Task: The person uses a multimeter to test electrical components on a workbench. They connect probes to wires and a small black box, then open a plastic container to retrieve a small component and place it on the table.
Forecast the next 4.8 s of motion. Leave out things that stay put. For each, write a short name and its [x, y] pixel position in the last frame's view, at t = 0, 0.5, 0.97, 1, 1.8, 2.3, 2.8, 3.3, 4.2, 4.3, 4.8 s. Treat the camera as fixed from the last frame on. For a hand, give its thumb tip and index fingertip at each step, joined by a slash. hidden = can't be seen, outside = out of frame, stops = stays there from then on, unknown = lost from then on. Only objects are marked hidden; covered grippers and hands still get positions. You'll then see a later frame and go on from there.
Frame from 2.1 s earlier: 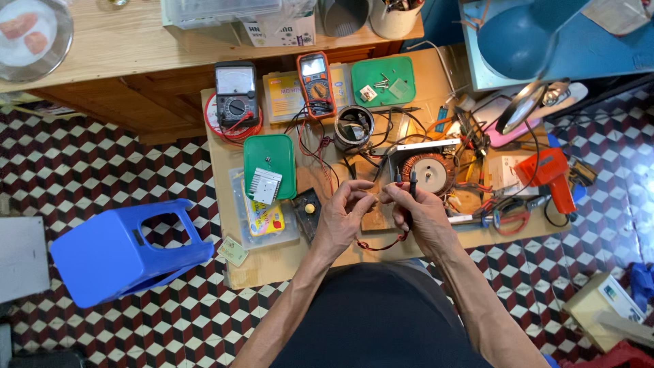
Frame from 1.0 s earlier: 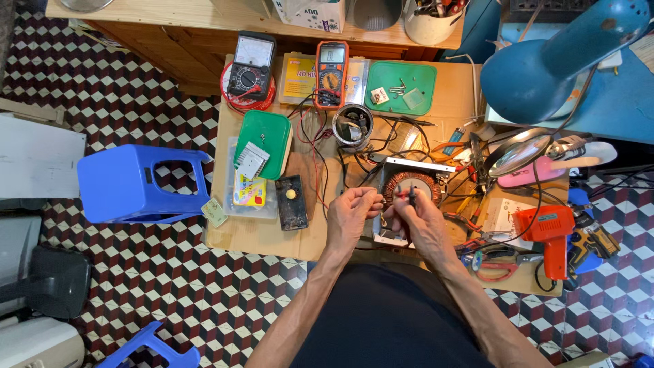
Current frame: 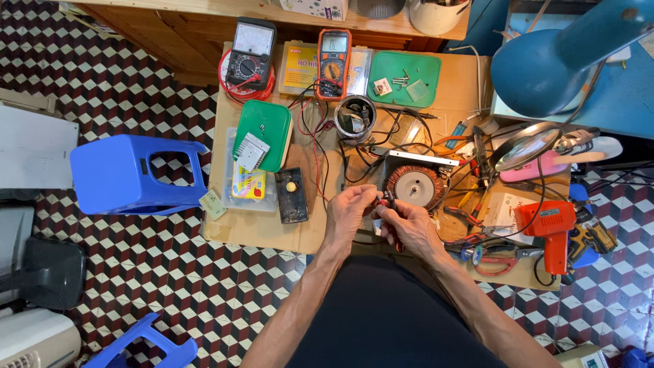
red multimeter probe: [386, 215] [359, 220] [354, 230] [354, 231] [358, 235] [359, 235] [361, 241] [351, 237] [337, 191] [338, 187] [344, 184]
black multimeter probe: [393, 208] [390, 203] [392, 220] [392, 220] [392, 220] [392, 220] [395, 223] [386, 222] [369, 188] [369, 187] [371, 181]
small component with thin wire leads: [380, 196] [358, 194] [367, 195] [367, 195] [369, 196] [371, 199] [373, 206] [362, 201] [350, 163] [351, 161] [355, 159]
left hand: [371, 190]/[373, 190] [355, 194]/[354, 193] [360, 200]/[357, 199] [360, 201]/[357, 199] [361, 202]/[360, 202] [364, 205]/[363, 206] [364, 209]/[363, 209] [354, 207]/[353, 207] [340, 164]/[339, 166] [342, 161]/[340, 163] [348, 160]/[346, 162]
right hand: [382, 206]/[376, 219] [395, 195]/[394, 183] [378, 199]/[373, 189] [377, 199]/[372, 190] [380, 197]/[374, 192] [383, 199]/[375, 195] [384, 204]/[376, 200] [374, 202]/[367, 198] [362, 167]/[358, 165] [362, 166]/[358, 166] [365, 161]/[358, 162]

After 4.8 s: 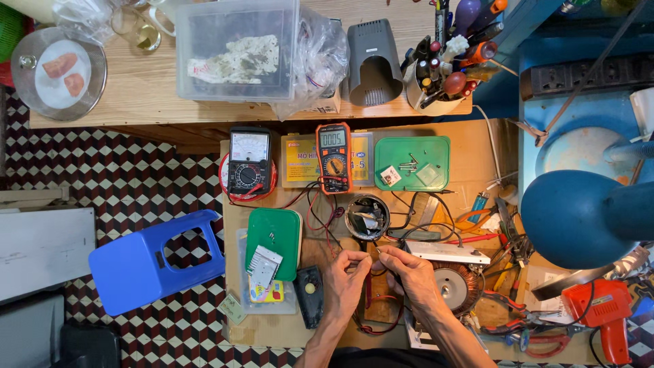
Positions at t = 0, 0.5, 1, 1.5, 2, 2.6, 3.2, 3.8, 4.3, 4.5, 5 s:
red multimeter probe: [368, 286] [369, 288] [361, 293] [321, 284] [327, 282] [333, 277] [335, 272] [342, 274] [343, 283] [340, 286] [336, 289]
black multimeter probe: [395, 277] [396, 278] [389, 282] [368, 191] [361, 158] hidden hidden [362, 260] [359, 279] stops
small component with thin wire leads: [375, 252] [375, 252] [366, 257] [310, 258] hidden hidden hidden [342, 238] [339, 250] stops
left hand: [368, 259]/[366, 256] [368, 258]/[366, 256] [358, 264]/[357, 262] [306, 260]/[307, 258] [315, 257]/[316, 255] [324, 253]/[325, 252] [328, 249]/[329, 249] [338, 248]/[337, 247] [336, 255]/[336, 253] [336, 259]/[335, 256] [334, 260]/[333, 258]
right hand: [386, 256]/[378, 251] [386, 256]/[380, 250] [377, 260]/[372, 253] [349, 193]/[352, 194] [351, 164]/[357, 158] [343, 167]/[346, 161] [338, 172]/[337, 162] [353, 236]/[348, 228] [347, 254]/[342, 244] stops

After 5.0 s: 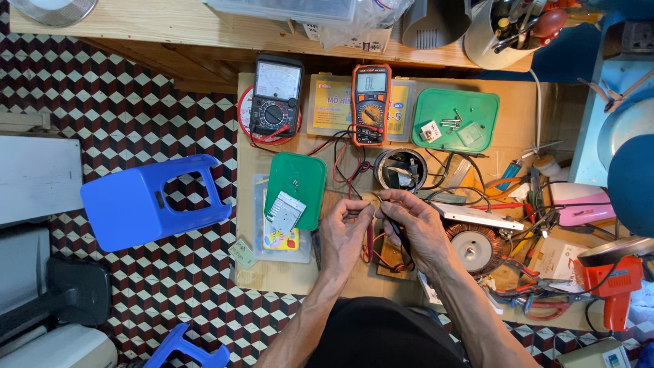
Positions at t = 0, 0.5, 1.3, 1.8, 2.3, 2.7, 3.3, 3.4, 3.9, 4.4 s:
red multimeter probe: [370, 238] [371, 233] [380, 229] [380, 227] [380, 228] [379, 226] [378, 227] [379, 228] [379, 234] [377, 257]
black multimeter probe: [399, 233] [402, 231] [412, 228] [413, 227] [413, 227] [412, 226] [411, 227] [412, 228] [414, 237] [391, 262]
small component with thin wire leads: [375, 201] [378, 199] [389, 195] [389, 193] [389, 193] [389, 192] [387, 193] [387, 193] [388, 197] [370, 232]
left hand: [371, 208]/[368, 206] [371, 208]/[367, 207] [380, 201]/[379, 202] [379, 201]/[379, 201] [378, 202]/[378, 200] [379, 200]/[378, 200] [377, 202]/[376, 201] [377, 202]/[377, 201] [379, 207]/[377, 202] [367, 233]/[365, 230]
right hand: [389, 204]/[381, 196] [392, 203]/[384, 197] [404, 198]/[393, 194] [402, 197]/[393, 193] [402, 197]/[393, 193] [401, 197]/[392, 193] [399, 198]/[390, 193] [399, 198]/[390, 194] [402, 203]/[392, 194] [372, 263]/[369, 250]

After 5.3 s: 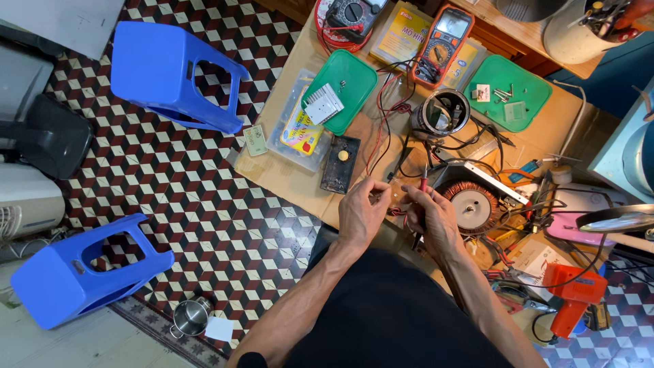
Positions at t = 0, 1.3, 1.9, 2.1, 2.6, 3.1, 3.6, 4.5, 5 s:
red multimeter probe: [423, 190] [409, 199] [404, 201] [402, 200] [389, 197] [383, 189] [397, 204] [388, 231] [383, 232]
black multimeter probe: [419, 231] [412, 239] [399, 235] [394, 234] [380, 229] [373, 220] [380, 230] [371, 256] [365, 258]
small component with thin wire leads: [390, 187] [389, 206] [382, 200] [379, 199] [369, 191] [362, 188] [326, 180] hidden hidden
left hand: [389, 189]/[382, 187] [381, 206]/[383, 207] [373, 198]/[376, 202] [369, 198]/[372, 202] [362, 191]/[364, 193] [356, 185]/[358, 187] [322, 179]/[323, 176] [338, 190]/[339, 181] [338, 189]/[339, 183]
right hand: [413, 191]/[405, 191] [396, 201]/[394, 206] [393, 198]/[388, 205] [389, 199]/[386, 204] [376, 193]/[373, 196] [370, 188]/[366, 192] [383, 197]/[382, 199] [377, 221]/[371, 228] [371, 224]/[368, 228]

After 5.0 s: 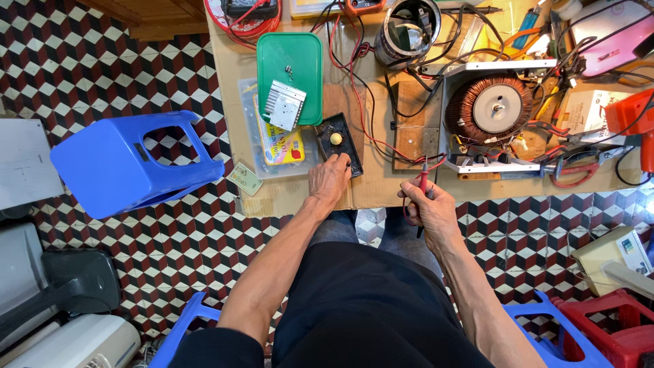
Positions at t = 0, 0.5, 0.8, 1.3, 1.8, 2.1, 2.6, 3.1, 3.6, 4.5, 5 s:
red multimeter probe: [423, 184] [448, 164] [444, 138] [428, 126] [424, 125] [435, 118] [385, 165] [383, 165] [387, 158] stops
black multimeter probe: [423, 219] [436, 200] [437, 180] [438, 162] [440, 144] [440, 132] [394, 180] [392, 183] [394, 184] [419, 143] [409, 146]
small component with thin wire leads: hidden hidden hidden [354, 153] [357, 148] [359, 147] [372, 143] [375, 149] [387, 146] [399, 149] [396, 146]
left hand: [350, 169]/[347, 163] [347, 166]/[347, 165] [352, 166]/[352, 162] [342, 149]/[343, 150] [351, 149]/[354, 146] [352, 147]/[354, 145] [363, 143]/[363, 140] [367, 146]/[365, 144] [385, 145]/[372, 134] [398, 150]/[382, 134] [395, 152]/[379, 132]
right hand: [407, 184]/[406, 189] [433, 161]/[428, 168] [428, 135]/[424, 141] [414, 127]/[410, 133] [413, 127]/[412, 128] [427, 119]/[428, 113] [384, 164]/[378, 167] [383, 167]/[376, 173] [389, 162]/[380, 169] [409, 150]/[405, 135] [412, 141]/[402, 140]

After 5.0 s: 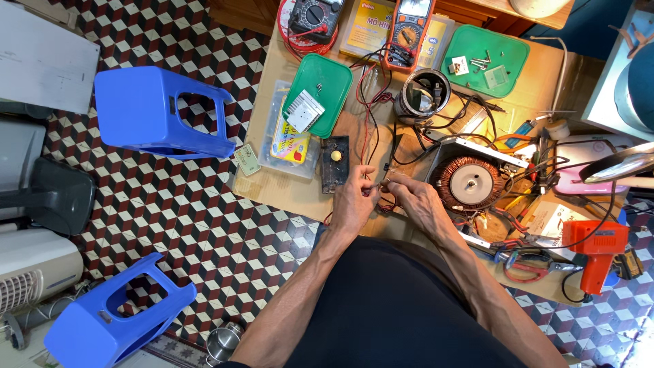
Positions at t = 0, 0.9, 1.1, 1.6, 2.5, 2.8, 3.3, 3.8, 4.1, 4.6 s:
red multimeter probe: [365, 189] [366, 193] [367, 191] [367, 183] [391, 191] [390, 193] [385, 198] [381, 199] [380, 198] [380, 204]
black multimeter probe: [389, 188] [389, 193] [389, 193] [389, 185] [416, 191] [417, 192] [413, 195] [410, 198] [408, 197] [403, 202]
small component with thin wire leads: [379, 184] [377, 189] [380, 187] [380, 180] [404, 186] [404, 188] [399, 191] [395, 193] [394, 192] [391, 200]
left hand: [376, 189]/[370, 167] [374, 191]/[369, 171] [375, 189]/[371, 170] [376, 183]/[374, 163] [399, 191]/[400, 169] [399, 193]/[399, 172] [394, 197]/[393, 175] [389, 199]/[388, 178] [388, 199]/[388, 177] [386, 203]/[385, 183]
right hand: [392, 185]/[386, 182] [385, 189]/[382, 187] [388, 188]/[383, 188] [388, 180]/[386, 177] [414, 189]/[409, 184] [414, 191]/[409, 187] [409, 194]/[406, 191] [406, 196]/[402, 194] [406, 196]/[399, 193] [399, 202]/[393, 200]

